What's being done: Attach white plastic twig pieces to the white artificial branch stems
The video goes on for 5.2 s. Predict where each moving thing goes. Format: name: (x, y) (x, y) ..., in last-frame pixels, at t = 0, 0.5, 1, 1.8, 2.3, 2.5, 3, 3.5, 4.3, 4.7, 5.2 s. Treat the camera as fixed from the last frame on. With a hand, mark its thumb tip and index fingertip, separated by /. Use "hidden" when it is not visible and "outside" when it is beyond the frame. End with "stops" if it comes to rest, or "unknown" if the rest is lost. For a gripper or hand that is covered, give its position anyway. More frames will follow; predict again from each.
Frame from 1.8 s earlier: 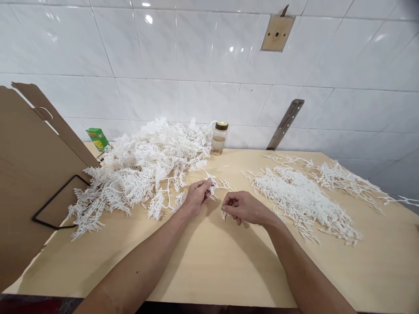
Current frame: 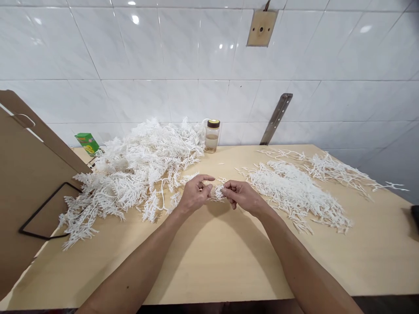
left hand: (215, 186)/(214, 181) (217, 190)/(215, 183) (222, 190)/(218, 193) (220, 190)/(215, 193) (221, 191)/(214, 198) (222, 191)/(214, 198) (221, 192)/(211, 198) (218, 192)/(211, 199) (217, 187)/(210, 195) (217, 187)/(209, 196) (215, 190)/(208, 197)
right hand: (223, 190)/(224, 195) (224, 191)/(226, 194) (222, 192)/(223, 195) (222, 191)/(224, 194) (223, 194)/(221, 192) (223, 192)/(221, 195) (222, 190)/(219, 193) (239, 183)/(236, 185) (216, 189)/(214, 188) (218, 189)/(217, 192) (218, 194)/(219, 200)

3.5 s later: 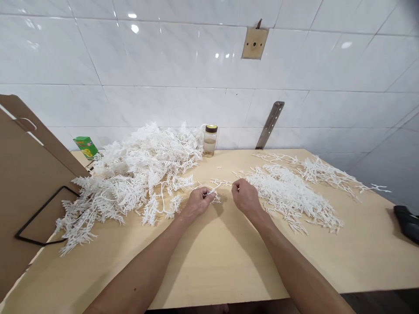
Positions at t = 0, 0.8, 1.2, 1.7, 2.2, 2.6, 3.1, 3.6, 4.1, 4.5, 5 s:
left hand: (217, 195)/(210, 202) (216, 189)/(209, 198) (215, 189)/(208, 198) (214, 192)/(207, 199) (213, 187)/(207, 196) (214, 186)/(209, 193) (213, 186)/(208, 195) (213, 188)/(207, 197) (211, 185)/(206, 192) (211, 184)/(206, 192) (213, 186)/(209, 194)
right hand: (237, 185)/(234, 188) (215, 192)/(212, 191) (216, 192)/(216, 195) (217, 197)/(218, 202) (250, 186)/(246, 181) (213, 191)/(214, 194) (211, 193)/(214, 197) (215, 192)/(215, 196) (232, 182)/(233, 184) (233, 182)/(232, 183) (213, 193)/(213, 196)

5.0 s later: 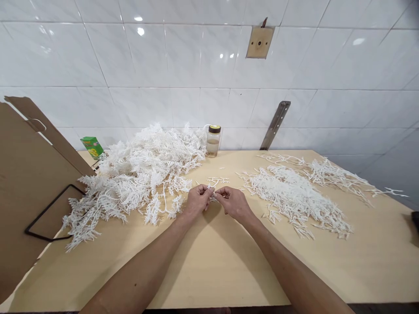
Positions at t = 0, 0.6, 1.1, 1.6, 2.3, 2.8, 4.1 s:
left hand: (215, 187)/(211, 194) (219, 191)/(213, 198) (219, 193)/(213, 199) (221, 194)/(216, 199) (218, 197)/(211, 202) (214, 191)/(208, 196) (215, 194)/(210, 200)
right hand: (215, 193)/(216, 197) (217, 196)/(219, 199) (216, 197)/(219, 200) (218, 194)/(221, 198) (218, 196)/(221, 200) (232, 187)/(234, 190) (219, 197)/(218, 199)

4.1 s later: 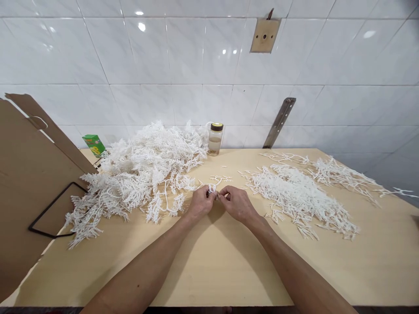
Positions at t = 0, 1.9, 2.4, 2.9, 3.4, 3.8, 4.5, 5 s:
right hand: (221, 196)/(219, 198) (272, 180)/(272, 184) (221, 192)/(220, 189) (218, 195)/(221, 200) (218, 199)/(220, 202) (237, 189)/(238, 189) (219, 194)/(219, 196) (226, 190)/(227, 193)

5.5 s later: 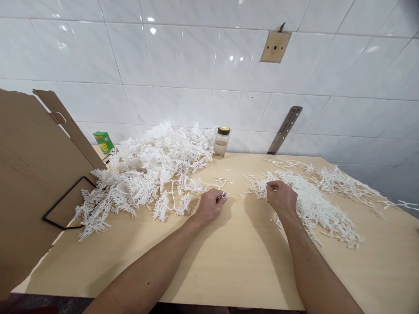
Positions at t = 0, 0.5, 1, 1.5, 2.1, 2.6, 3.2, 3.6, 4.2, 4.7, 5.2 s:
white artificial branch stem with sprigs: (223, 190) (224, 188) (226, 191) (228, 190) (231, 186) (224, 188) (218, 183) (217, 183) (220, 188) (222, 189) (220, 194)
left hand: (226, 199)/(226, 202) (222, 203)/(232, 192) (225, 200)/(230, 187) (219, 197)/(225, 183) (215, 182)/(214, 188) (228, 197)/(221, 196) (215, 183)/(210, 184) (221, 185)/(212, 191) (230, 193)/(223, 195) (229, 192)/(223, 193) (229, 193)/(221, 199)
right hand: (268, 186)/(268, 186) (232, 198)/(229, 192) (226, 202)/(220, 190) (229, 189)/(229, 195) (237, 182)/(234, 182) (239, 177)/(234, 176) (232, 188)/(233, 187) (228, 188)/(225, 186) (228, 192)/(225, 189) (231, 190)/(233, 196) (230, 194)/(229, 200)

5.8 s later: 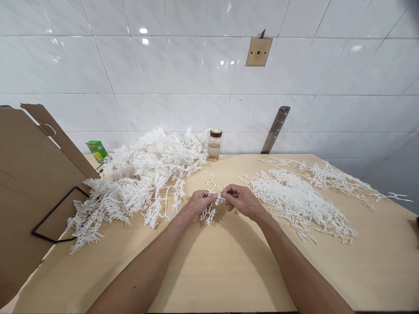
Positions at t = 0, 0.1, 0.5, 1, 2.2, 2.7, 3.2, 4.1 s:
right hand: (222, 195)/(222, 197) (223, 196)/(223, 198) (224, 197)/(223, 200) (245, 184)/(242, 181) (222, 195)/(218, 197) (222, 196)/(219, 198) (242, 187)/(242, 189) (220, 195)/(218, 197)

